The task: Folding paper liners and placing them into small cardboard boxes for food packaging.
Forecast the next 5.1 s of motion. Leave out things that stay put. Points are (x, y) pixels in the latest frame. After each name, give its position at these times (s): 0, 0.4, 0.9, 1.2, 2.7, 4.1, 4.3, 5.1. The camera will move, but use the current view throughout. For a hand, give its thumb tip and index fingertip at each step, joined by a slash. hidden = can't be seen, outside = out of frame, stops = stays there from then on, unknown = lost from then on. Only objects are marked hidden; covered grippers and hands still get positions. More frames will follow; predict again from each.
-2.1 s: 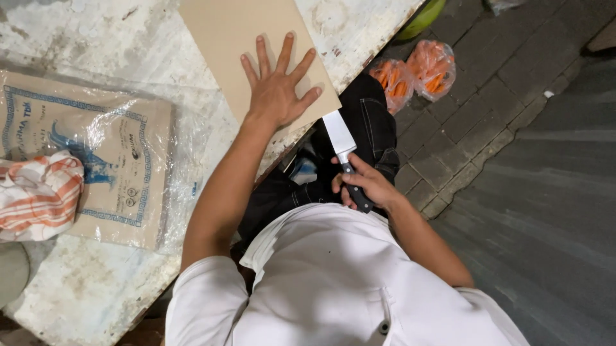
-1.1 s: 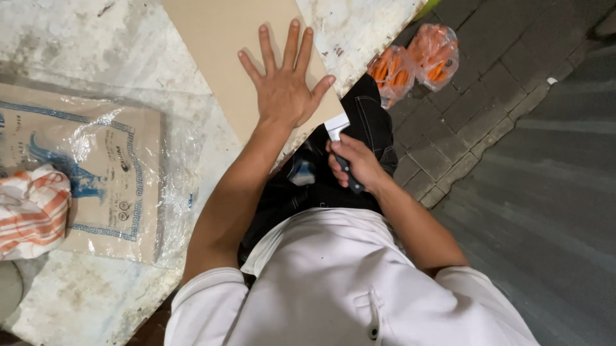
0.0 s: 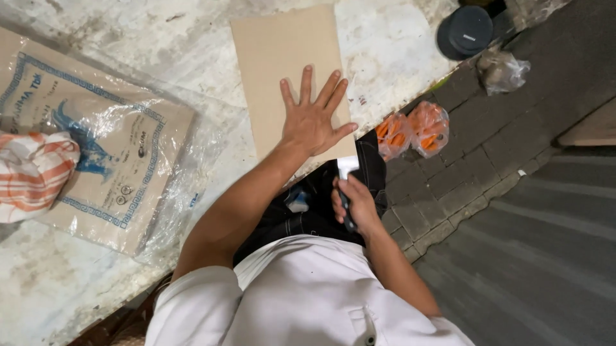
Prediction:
black-handled kitchen knife: (347, 164) (349, 171) (355, 158) (359, 174) (365, 162) (359, 163) (360, 161) (363, 134)
brown paper liner sheets: (293, 86) (307, 86) (314, 89) (318, 107) (320, 112) (320, 130) stops
left hand: (356, 125)/(344, 83) (361, 140)/(357, 92) (360, 149)/(362, 100) (363, 167)/(362, 125) (370, 125)/(372, 87) (366, 119)/(371, 80) stops
right hand: (340, 180)/(334, 182) (338, 185)/(332, 190) (340, 181)/(333, 186) (345, 202)/(338, 205) (352, 192)/(346, 197) (338, 185)/(332, 179) (335, 185)/(330, 176) (341, 167)/(335, 160)

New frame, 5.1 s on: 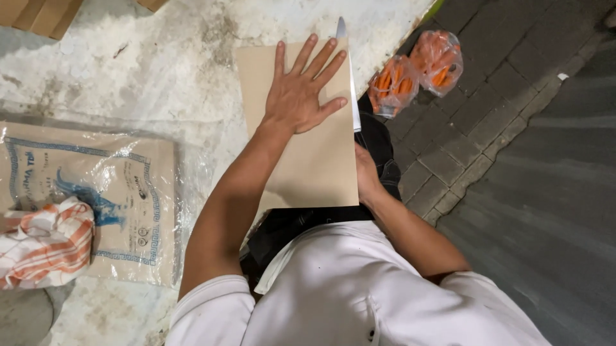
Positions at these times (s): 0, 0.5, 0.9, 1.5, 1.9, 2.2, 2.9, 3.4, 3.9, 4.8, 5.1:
black-handled kitchen knife: (355, 111) (389, 113) (415, 129) outside outside outside outside stops
brown paper liner sheets: (302, 125) (301, 130) (300, 132) (301, 130) (303, 135) (292, 127) (269, 125) (241, 121) (249, 126) (260, 85) (257, 74)
brown paper liner sheets: hidden hidden hidden hidden hidden hidden (329, 120) (482, 148) (384, 148) (285, 111) hidden
left hand: (347, 101)/(344, 54) (348, 102)/(345, 55) (331, 92)/(325, 56) (292, 201)/(293, 184) (286, 195)/(287, 190) (268, 180)/(268, 191) (224, 188)/(228, 180) (239, 189)/(217, 179) (286, 198)/(275, 192) (260, 168)/(227, 144) (233, 139)/(205, 113)
right hand: (341, 152)/(334, 146) (372, 141)/(366, 146) (396, 166)/(390, 157) (399, 61)/(397, 17) (377, 0)/outside (381, 34)/(387, 9) (360, 129)/(359, 114) (513, 175)/(580, 157) (433, 172)/(507, 128) (338, 136)/(350, 98) (318, 123)/(330, 84)

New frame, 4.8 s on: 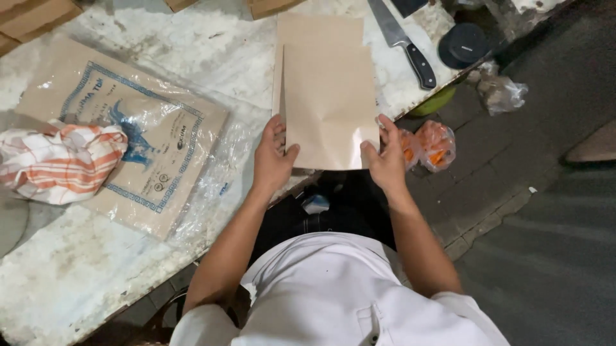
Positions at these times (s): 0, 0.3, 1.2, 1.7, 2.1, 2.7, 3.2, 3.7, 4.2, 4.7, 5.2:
brown paper liner sheets: (320, 82) (318, 75) (328, 100) (320, 77) (329, 154) (346, 127) (322, 116) (317, 103) (341, 149) (323, 124) (320, 110)
left hand: (295, 146)/(275, 118) (280, 118)/(268, 90) (295, 135)/(268, 114) (309, 119)/(288, 95) (306, 123)/(295, 99) (305, 123)/(298, 117) (310, 131)/(304, 138) (301, 130)/(295, 124) (303, 113)/(311, 114) (284, 150)/(299, 137) (302, 177)/(305, 168)
right hand: (363, 143)/(381, 116) (349, 130)/(367, 104) (361, 131)/(366, 105) (381, 135)/(381, 119) (377, 134)/(383, 110) (390, 134)/(382, 109) (372, 132)/(373, 113) (357, 128)/(355, 119) (391, 149)/(390, 126) (359, 130)/(359, 127) (374, 127)/(361, 126)

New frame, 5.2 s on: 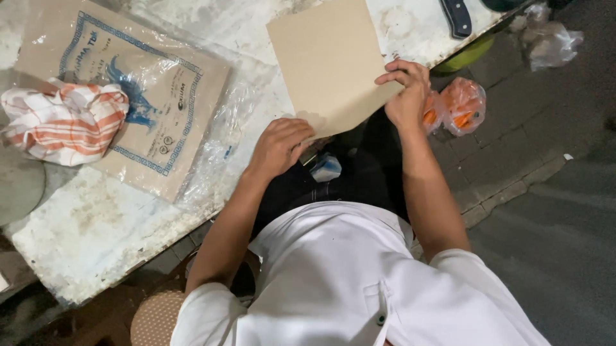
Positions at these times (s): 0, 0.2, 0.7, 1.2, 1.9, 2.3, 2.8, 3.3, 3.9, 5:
left hand: (312, 144)/(314, 133) (312, 123)/(312, 125) (300, 94)/(297, 110) (299, 86)/(298, 98) (297, 80)/(291, 88) (298, 84)/(286, 65) (331, 123)/(330, 103) (335, 125)/(331, 100) (338, 124)/(333, 95) (337, 131)/(325, 88)
right hand: (393, 88)/(378, 86) (377, 97)/(380, 83) (384, 87)/(391, 92) (378, 87)/(392, 97) (377, 85)/(392, 97) (376, 86)/(391, 96) (378, 79)/(391, 75) (379, 73)/(392, 76) (379, 73)/(392, 75) (391, 75)/(425, 39)

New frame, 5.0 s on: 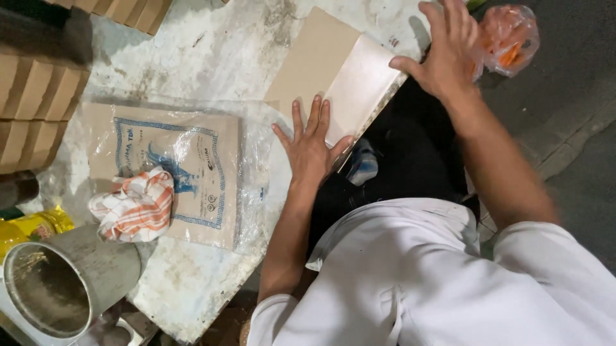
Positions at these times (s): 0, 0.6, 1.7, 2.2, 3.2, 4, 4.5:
brown paper liner sheets: (335, 77) (331, 81) (325, 89) (328, 89) (320, 97) (326, 90) (331, 90)
left hand: (352, 139)/(326, 102) (353, 147)/(324, 102) (319, 146)/(283, 131) (368, 164)/(339, 144) (333, 126)/(313, 99) (345, 119)/(328, 97) (348, 124)/(331, 95)
right hand: (387, 67)/(415, 12) (360, 110)/(380, 60) (371, 135)/(391, 97) (367, 119)/(376, 99) (351, 140)/(346, 122) (341, 98)/(333, 68) (339, 100)/(337, 58)

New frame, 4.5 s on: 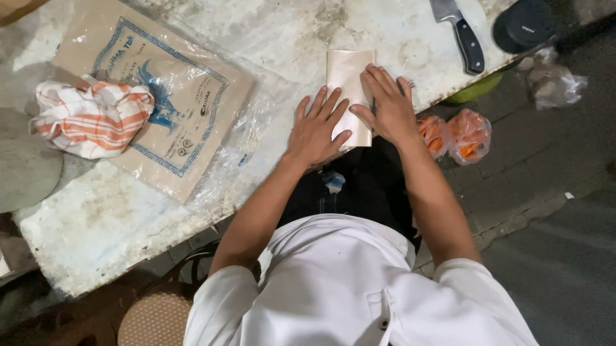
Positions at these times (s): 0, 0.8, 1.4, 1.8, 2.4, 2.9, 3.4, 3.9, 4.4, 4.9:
brown paper liner sheets: (350, 98) (365, 105) (378, 123) (377, 139) (371, 116) (330, 96) (332, 101) (333, 98) (365, 99) (372, 108)
left hand: (352, 133)/(347, 103) (339, 103)/(334, 76) (352, 119)/(352, 104) (387, 136)/(392, 107) (344, 96)/(348, 100) (288, 65)/(289, 64) (351, 132)/(354, 97) (338, 119)/(346, 109) (338, 70)/(349, 48) (374, 126)/(356, 79)
right hand: (352, 110)/(366, 75) (378, 112)/(381, 99) (406, 109)/(409, 101) (382, 121)/(381, 120) (419, 109)/(419, 109) (425, 100)/(431, 86) (423, 93)/(438, 77) (365, 136)/(385, 96) (392, 119)/(397, 109) (389, 121)/(399, 121)

